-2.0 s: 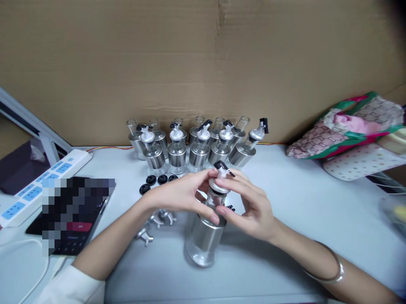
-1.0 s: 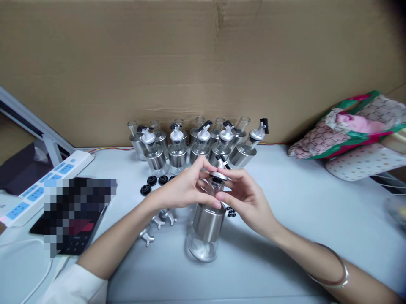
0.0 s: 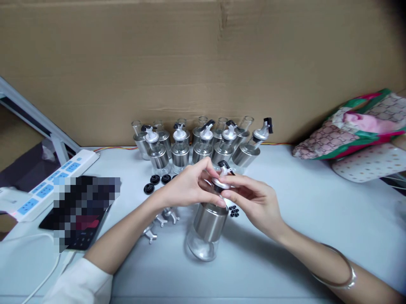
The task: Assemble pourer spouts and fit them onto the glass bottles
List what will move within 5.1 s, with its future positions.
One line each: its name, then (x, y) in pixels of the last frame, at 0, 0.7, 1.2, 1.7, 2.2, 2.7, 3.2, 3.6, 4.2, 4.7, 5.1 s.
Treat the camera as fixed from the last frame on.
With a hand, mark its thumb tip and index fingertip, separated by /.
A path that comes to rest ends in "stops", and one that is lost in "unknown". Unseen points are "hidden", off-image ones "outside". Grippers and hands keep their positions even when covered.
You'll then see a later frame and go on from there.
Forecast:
glass bottle with steel sleeve: (210, 224) (127, 153) (138, 156) stops
assembled silver and black pourer: (221, 180) (109, 117) (125, 136) (128, 135) stops
silver spout body: hidden (175, 214) (175, 214) (175, 214) (175, 214) (175, 214) (177, 213) (210, 218) (208, 217) (205, 213) (207, 214)
small black nozzle cap: hidden hidden hidden hidden hidden hidden hidden hidden (231, 206) (231, 206) (223, 204)
left hand: (229, 208)/(213, 180) (127, 136)/(100, 116) (138, 143)/(135, 134) (137, 146)/(136, 133) (151, 227)/(151, 196) (164, 223)/(161, 198) (173, 228)/(165, 201) (201, 238)/(212, 228) (200, 237)/(206, 226) (196, 233)/(202, 224) (199, 236)/(204, 225)
right hand: (223, 193)/(221, 183) (262, 170)/(264, 155) (252, 176)/(253, 164) (243, 186)/(240, 180) (184, 222)/(189, 215) (178, 221)/(182, 218) (184, 220)/(185, 218) (210, 218)/(209, 224) (236, 192)/(232, 194) (241, 209)/(234, 212) (235, 208)/(224, 208)

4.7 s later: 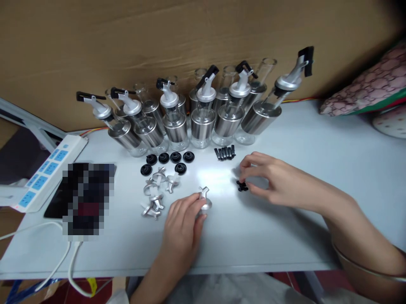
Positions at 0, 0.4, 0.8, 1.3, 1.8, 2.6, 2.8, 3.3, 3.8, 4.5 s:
silver spout body: (206, 201) (209, 202) (209, 202) (210, 205) (215, 209) (216, 210) (216, 210) (217, 209) (218, 210) (221, 212)
small black nozzle cap: (239, 182) (229, 180) (223, 184) (220, 183) (222, 190) (221, 193) (221, 193) (221, 195) (222, 196) (224, 196)
left hand: (199, 213)/(206, 203) (202, 216)/(208, 205) (201, 215)/(208, 203) (204, 217)/(209, 203) (206, 221)/(212, 205) (206, 223)/(213, 207) (205, 223)/(213, 208) (205, 224)/(217, 210) stops
right hand: (250, 183)/(241, 187) (243, 183)/(230, 183) (230, 184)/(223, 184) (225, 185)/(220, 189) (222, 191)/(222, 194) (222, 194)/(219, 185) (224, 194)/(221, 185) (221, 197)/(224, 189) (221, 198)/(222, 185) (226, 198)/(210, 200)

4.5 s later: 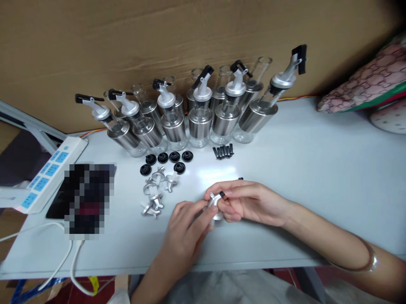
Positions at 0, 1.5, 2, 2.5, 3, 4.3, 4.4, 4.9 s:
silver spout body: (216, 208) (212, 207) (215, 206) (221, 200) (230, 187) (230, 196) (233, 187) (219, 199)
small black nozzle cap: (222, 194) (220, 192) (220, 193) (235, 190) (250, 179) (249, 188) (252, 181) (238, 196)
black ribbed stopper: (180, 168) (180, 168) (180, 168) (180, 168) (180, 171) (206, 198) (204, 196) (207, 201)
left hand: (205, 222)/(217, 208) (204, 222)/(210, 203) (210, 222)/(215, 199) (189, 184)/(186, 169) (178, 182)/(182, 168) (198, 200)/(204, 189) (197, 200)/(202, 190) (206, 210)/(205, 195)
right hand: (223, 195)/(208, 198) (221, 191)/(203, 194) (218, 194)/(211, 198) (219, 190)/(221, 195) (232, 178)/(233, 180) (228, 189)/(221, 190) (234, 184)/(229, 184) (227, 200)/(220, 195)

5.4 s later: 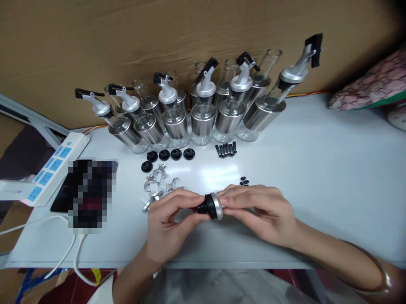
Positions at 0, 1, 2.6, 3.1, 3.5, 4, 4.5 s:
silver spout body: (218, 205) (217, 197) (215, 195) (214, 196) (213, 197) (212, 201) (211, 206)
black ribbed stopper: (208, 206) (208, 200) (213, 202) (214, 204) (213, 206) (212, 209) (212, 214)
left hand: (208, 215)/(207, 204) (204, 208)/(206, 193) (208, 207)/(214, 192) (208, 211)/(213, 196) (206, 213)/(211, 200) (205, 220)/(200, 206) (206, 226)/(197, 215)
right hand: (226, 211)/(221, 213) (217, 199)/(208, 192) (216, 208)/(207, 200) (215, 214)/(206, 198) (216, 217)/(206, 200) (221, 223)/(207, 207) (224, 228)/(210, 216)

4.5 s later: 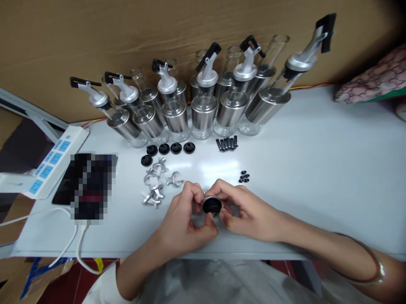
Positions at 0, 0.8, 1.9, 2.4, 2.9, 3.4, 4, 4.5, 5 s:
silver spout body: (211, 199) (211, 191) (209, 187) (208, 184) (209, 184) (205, 189) (202, 185) (206, 194) (206, 197)
small black nozzle cap: hidden hidden (206, 172) (199, 171) (200, 170) (199, 173) (205, 173) (212, 180) (213, 184)
black ribbed stopper: (212, 207) (213, 200) (209, 197) (210, 195) (210, 195) (202, 200) (195, 194) (197, 201) (196, 205)
black flip lever: (235, 142) (235, 142) (235, 142) (235, 142) (235, 142) (235, 142) (240, 146) (220, 200) (217, 198)
left hand: (205, 218)/(196, 207) (207, 205)/(201, 191) (206, 197)/(214, 187) (210, 199)/(213, 183) (210, 201)/(213, 185) (202, 201)/(212, 194) (197, 198)/(207, 193) (216, 204)/(205, 197) (213, 204)/(211, 203)
right hand: (223, 220)/(209, 209) (216, 207)/(210, 197) (214, 199)/(214, 191) (216, 200)/(218, 188) (217, 196)/(219, 190) (241, 155)/(237, 158) (244, 150)/(242, 152) (226, 198)/(229, 200) (222, 194)/(223, 193)

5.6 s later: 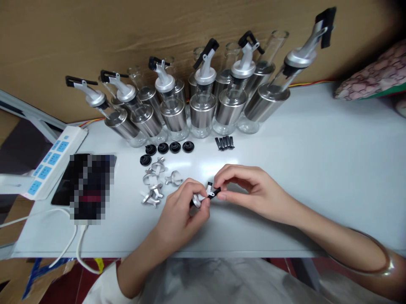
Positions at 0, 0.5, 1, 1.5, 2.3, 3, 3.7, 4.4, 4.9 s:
silver spout body: (202, 197) (204, 196) (202, 196) (203, 200) (203, 202) (200, 196) (202, 198) (206, 203) (207, 205)
small black nozzle cap: (210, 183) (209, 183) (209, 183) (211, 188) (211, 191) (206, 184) (209, 185) (214, 191) (216, 192)
left hand: (203, 199)/(207, 199) (204, 197)/(208, 199) (214, 202)/(207, 196) (217, 202)/(208, 195) (213, 201)/(210, 201) (210, 197)/(204, 196) (218, 204)/(207, 194) (226, 214)/(212, 199) (228, 224)/(206, 201)
right hand: (217, 195)/(215, 191) (217, 192)/(216, 197) (220, 191)/(218, 196) (216, 198)/(214, 194) (217, 197)/(204, 193) (218, 193)/(213, 190) (221, 190)/(213, 186) (219, 198)/(209, 189) (218, 202)/(212, 192)

